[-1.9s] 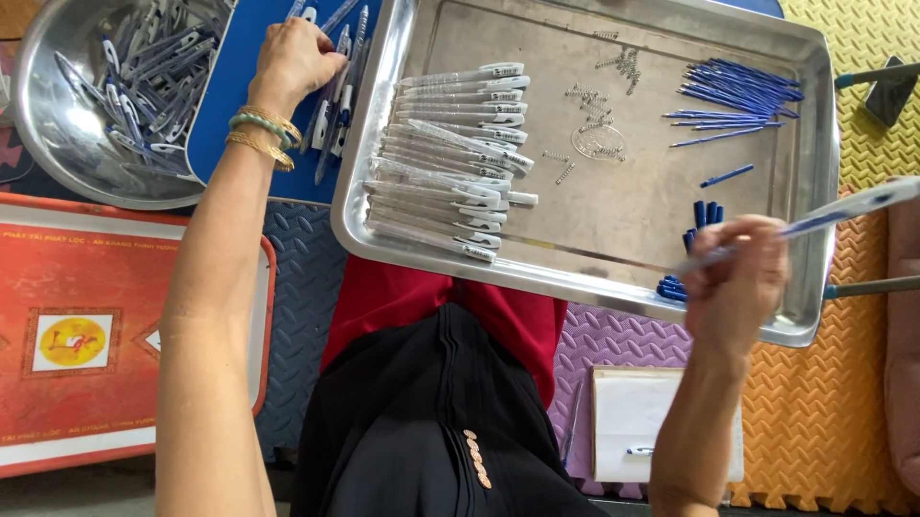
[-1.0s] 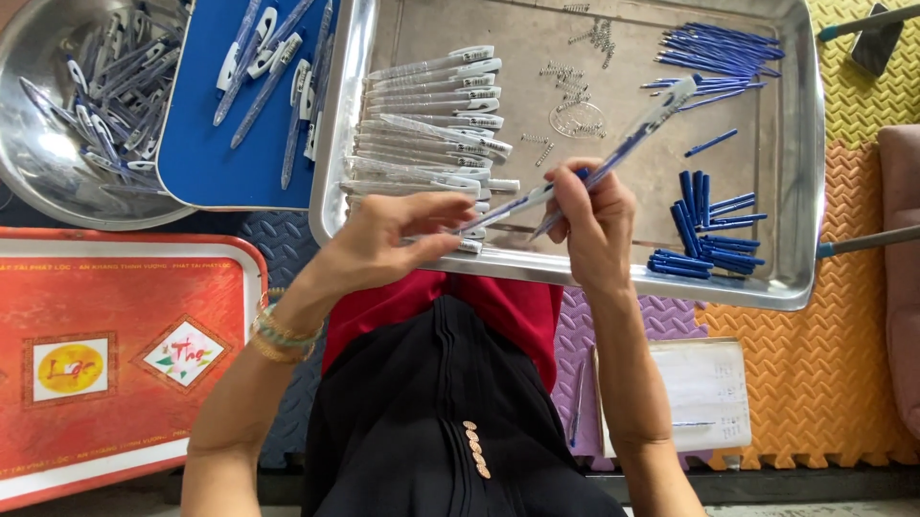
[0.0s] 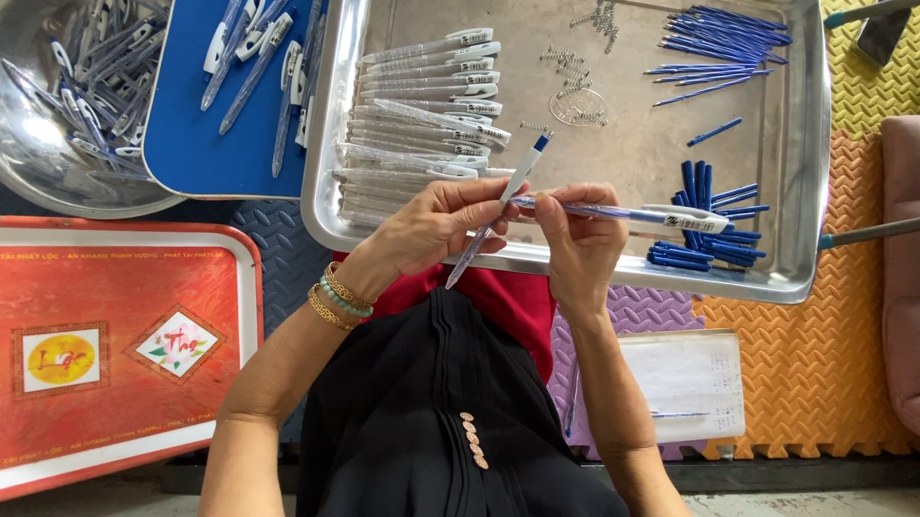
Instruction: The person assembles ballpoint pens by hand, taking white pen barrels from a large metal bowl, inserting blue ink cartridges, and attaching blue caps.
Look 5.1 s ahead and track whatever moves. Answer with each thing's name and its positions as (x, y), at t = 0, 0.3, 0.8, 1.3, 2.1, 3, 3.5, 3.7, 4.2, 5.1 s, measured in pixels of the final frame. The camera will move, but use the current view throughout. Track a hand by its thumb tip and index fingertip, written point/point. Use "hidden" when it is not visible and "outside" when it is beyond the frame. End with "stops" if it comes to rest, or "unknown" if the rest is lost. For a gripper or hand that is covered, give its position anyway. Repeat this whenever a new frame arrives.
blue and white retractable pen: (621, 214) (622, 226) (648, 173) (772, 80) (693, 120) (751, 87) (735, 69) (694, 82) (801, 66) (687, 168)
clear pen barrel with white clip: (497, 211) (498, 209) (510, 204) (508, 214) (572, 148) (530, 53) (429, 91) (418, 104) stops
clear pen barrel with white clip: (254, 75) (254, 75) (254, 75) (254, 75) (254, 75) (254, 75) (254, 75) (254, 75) (254, 75) (222, 54)
blue pen plunger cap: hidden hidden hidden (685, 117) (702, 140) stops
thin blue ink cartridge: hidden hidden hidden hidden hidden (644, 89) (620, 117) (594, 121) (689, 107) (689, 107)
left hand: (501, 206)/(522, 181) (502, 203)/(514, 173) (514, 193)/(529, 173) (523, 202)/(545, 176) (569, 161)/(586, 139) (535, 78)/(553, 61) (441, 124)/(445, 92) (547, 134)/(550, 118) (494, 29)/(495, 34) (248, 50)/(250, 38)
right hand: (540, 193)/(556, 192) (528, 195)/(542, 195) (596, 152)/(572, 149) (742, 72)/(717, 112) (662, 121)/(609, 118) (684, 101)/(675, 97) (663, 110)/(654, 109) (638, 108)/(629, 108) (760, 86)/(753, 79) (700, 181)/(693, 153)

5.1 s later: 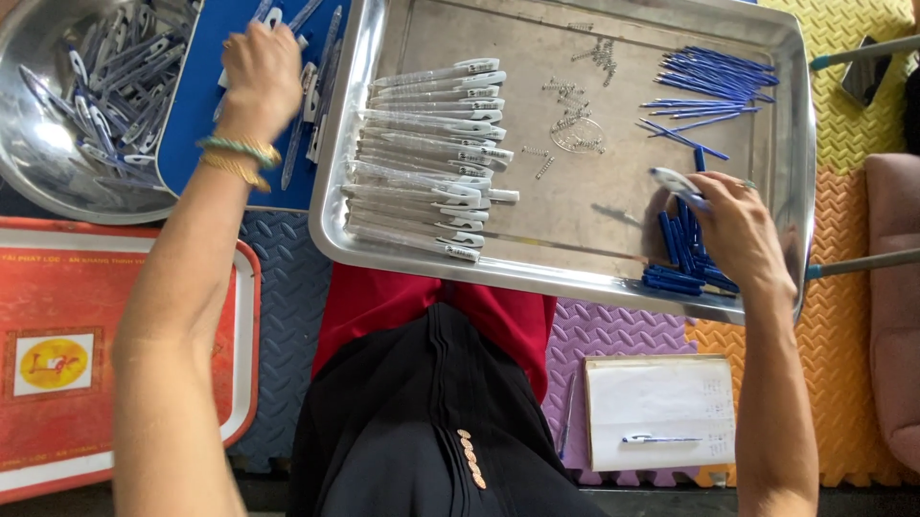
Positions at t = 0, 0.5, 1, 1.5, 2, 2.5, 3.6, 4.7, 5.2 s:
blue and white retractable pen: (687, 194) (805, 219) (628, 184) (628, 186) (668, 189) (718, 71) (667, 122) (728, 110) (776, 110)
clear pen barrel with white clip: (247, 69) (370, 55) (502, 165) (511, 172) (520, 180) (513, 202) (559, 84) (436, 71) (434, 74)
blue pen plunger cap: hidden hidden (526, 83) (540, 94) (571, 110) (640, 104) hidden (667, 178) (667, 178)
thin blue ink cartridge: hidden hidden hidden hidden hidden hidden hidden (652, 124) (687, 130)
left hand: (270, 66)/(273, 56) (370, 58)/(375, 23) (504, 164)/(525, 128) (513, 177)/(530, 133) (524, 181)/(544, 143) (522, 203)/(550, 172) (585, 103)/(567, 98) (458, 101)/(466, 84) (577, 131)/(572, 133)
right hand: (700, 207)/(693, 180) (759, 185)/(713, 197) (557, 155)/(568, 154) (550, 157)/(561, 154) (606, 139)/(597, 140) (683, 63)/(659, 101) (627, 114)/(606, 120) (667, 122)/(661, 125) (709, 121)/(704, 126)

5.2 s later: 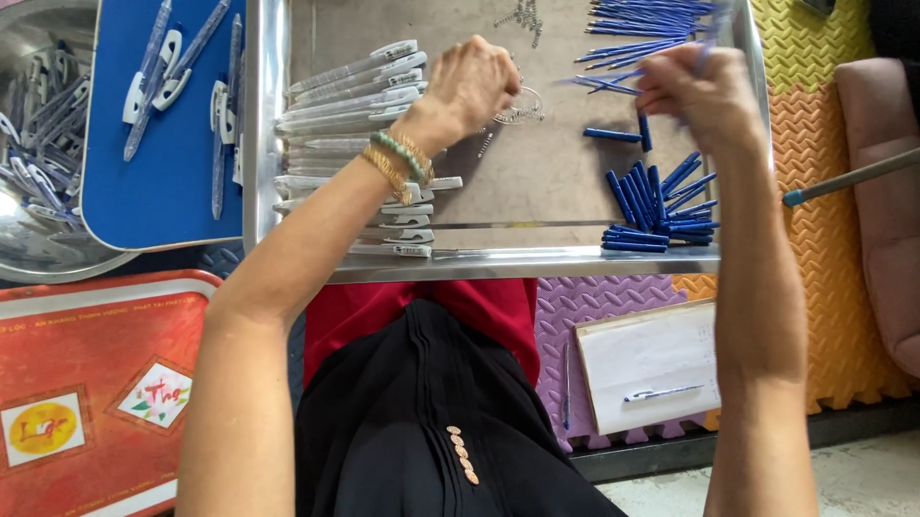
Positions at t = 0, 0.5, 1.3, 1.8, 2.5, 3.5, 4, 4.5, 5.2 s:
blue and white retractable pen: (707, 43) (618, 113) (651, 174) (586, 182) (553, 121) (580, 200) (588, 94) (728, 56) (578, 90)
clear pen barrel with white clip: (195, 47) (195, 47) (203, 40) (275, 94) (450, 226) (452, 206) (447, 220) (458, 220) (510, 64)
blue pen plunger cap: (611, 135) (611, 135) (620, 168) (632, 167) stops
blue pen plunger cap: hidden hidden hidden hidden hidden (484, 118) (515, 151) (638, 108) hidden
thin blue ink cartridge: (604, 85) (630, 100) stops
left hand: (513, 101)/(508, 104) (473, 162)/(488, 131) (211, 49)/(191, 35) unknown
right hand: (642, 66)/(638, 73) (633, 124)/(628, 110) (634, 178)/(630, 162) (533, 165)/(511, 146) (512, 133)/(499, 112) (476, 184)/(486, 179) (526, 131)/(509, 125) (681, 63)/(663, 98) (552, 101)/(533, 111)

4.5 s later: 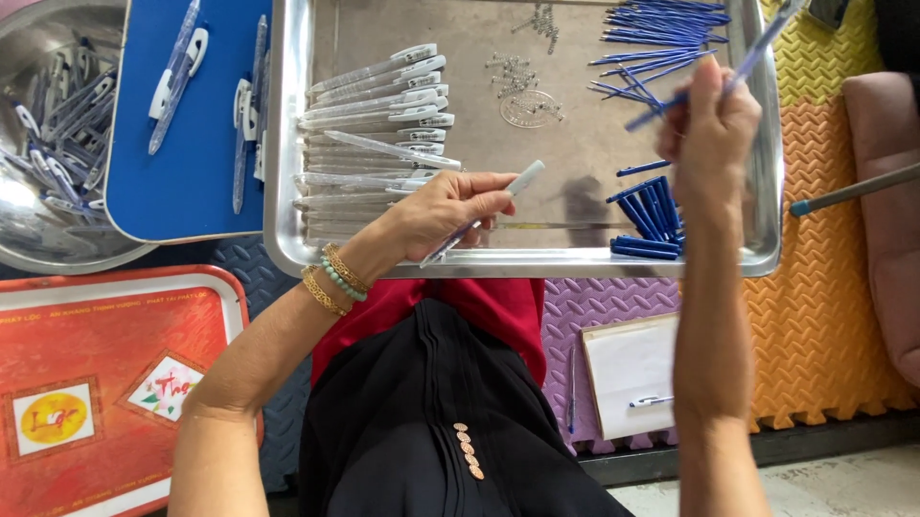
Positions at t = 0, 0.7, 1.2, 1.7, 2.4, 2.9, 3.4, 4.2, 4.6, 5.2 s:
blue and white retractable pen: (747, 60) (598, 91) (700, 76) (709, 77) (482, 103) (599, 78) (577, 122) (575, 96) (596, 170) (592, 191)
clear pen barrel with white clip: (482, 214) (532, 64) (481, 62) (555, 85) (393, 64) (377, 47) stops
clear pen barrel with white clip: (177, 56) (177, 56) (177, 56) (177, 56) (177, 56) (172, 72) (168, 88) (458, 189) (467, 188) (472, 201)
left hand: (508, 202)/(528, 184) (558, 97)/(543, 90) (489, 87)/(495, 66) (548, 94)/(547, 96) (417, 74)/(407, 73) unknown
right hand: (701, 67)/(682, 100) (571, 102)/(552, 112) (654, 101)/(648, 112) (668, 93)/(663, 100) (506, 127)/(509, 133) (587, 85)/(566, 108) (540, 122)/(509, 166) (529, 116)/(500, 112) (502, 166)/(515, 163) (487, 180)/(498, 173)

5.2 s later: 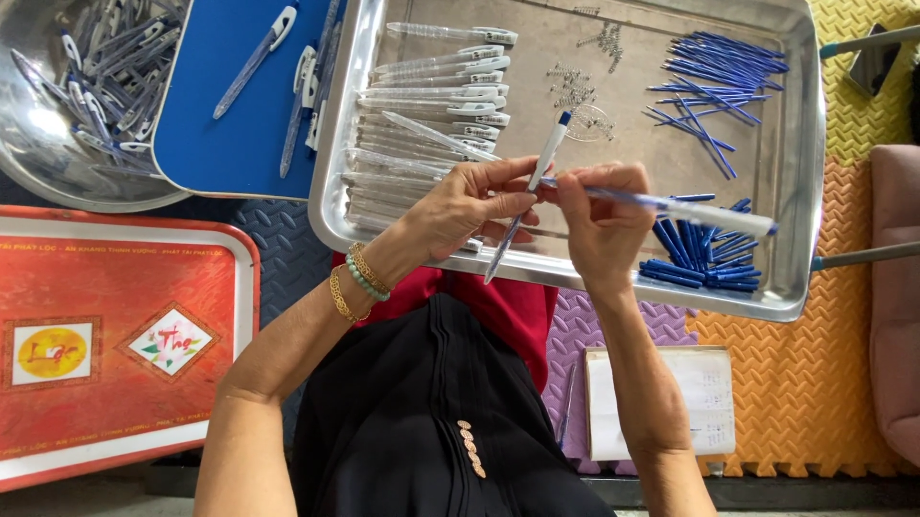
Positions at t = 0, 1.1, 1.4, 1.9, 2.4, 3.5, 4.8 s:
blue and white retractable pen: (658, 204) (761, 85) (755, 159) (654, 120) (730, 116) (783, 139) (622, 188)
clear pen barrel with white clip: (528, 197) (541, 234) (547, 193) (576, 83) (531, 53) (439, 64) (439, 64)
clear pen barrel with white clip: (256, 62) (256, 62) (256, 62) (256, 62) (256, 62) (272, 37) (501, 177)
blue pen plunger cap: (565, 118) (687, 121) hidden hidden hidden hidden hidden
left hand: (532, 201)/(549, 162) (551, 233)/(577, 180) (557, 198)/(567, 181) (575, 113)/(577, 95) (553, 73)/(553, 81) (295, 43)/(275, 40) (494, 187)/(506, 158)
right hand: (553, 178)/(565, 172) (736, 90)/(715, 113) (740, 175)/(743, 196) (641, 98)/(611, 107) (682, 124)/(682, 117) (795, 118)/(721, 134) (548, 169)/(558, 164)

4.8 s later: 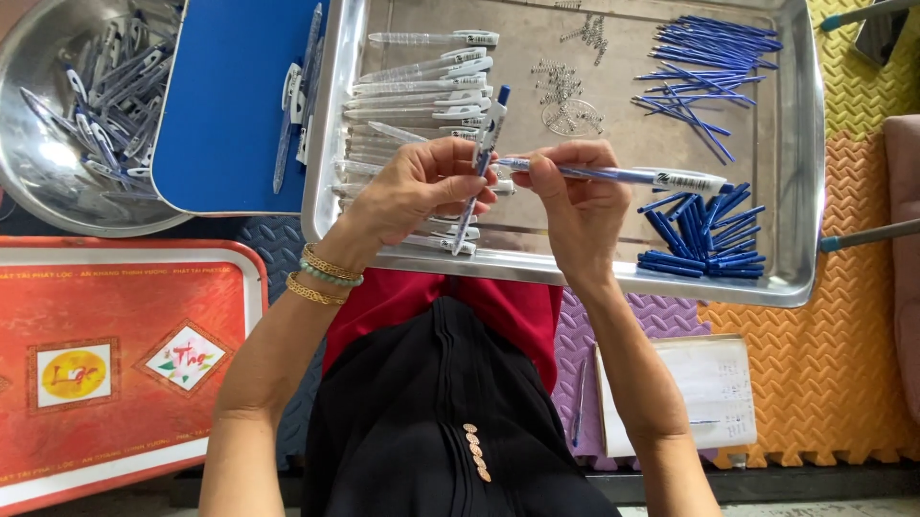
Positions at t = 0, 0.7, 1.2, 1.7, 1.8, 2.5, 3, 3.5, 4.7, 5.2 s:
blue and white retractable pen: (611, 174) (601, 197) (615, 97) (686, 48) (689, 65) (728, 144) (763, 59) (579, 177) (654, 79) (583, 82)
clear pen barrel with white clip: (482, 169) (493, 184) (495, 208) (512, 238) (515, 245) (512, 232) (502, 212) (489, 161) (473, 37) (421, 63)
blue pen plunger cap: (503, 96) (513, 105) (535, 134) (614, 116) (623, 124) (667, 214) (603, 191) (597, 204) (644, 205) (644, 205)
thin blue ink cartridge: hidden hidden hidden (574, 154) (582, 163) (593, 152) (652, 100) (686, 112) hidden hidden
left hand: (484, 182)/(494, 153) (502, 193)/(507, 158) (501, 217)/(521, 163) (522, 243)/(555, 164) (529, 245)/(563, 172) (532, 233)/(563, 166) (523, 207)/(555, 147) (513, 154)/(526, 90) (495, 50)/(498, 55) (412, 67)/(420, 43)
right hand: (535, 160)/(546, 155) (515, 172)/(523, 177) (561, 121)/(541, 118) (640, 70)/(629, 99) (655, 74)/(643, 100) (670, 152)/(668, 170) (721, 62)/(702, 80) (612, 182)/(604, 169) (600, 103)/(590, 99) (581, 110)/(578, 98)

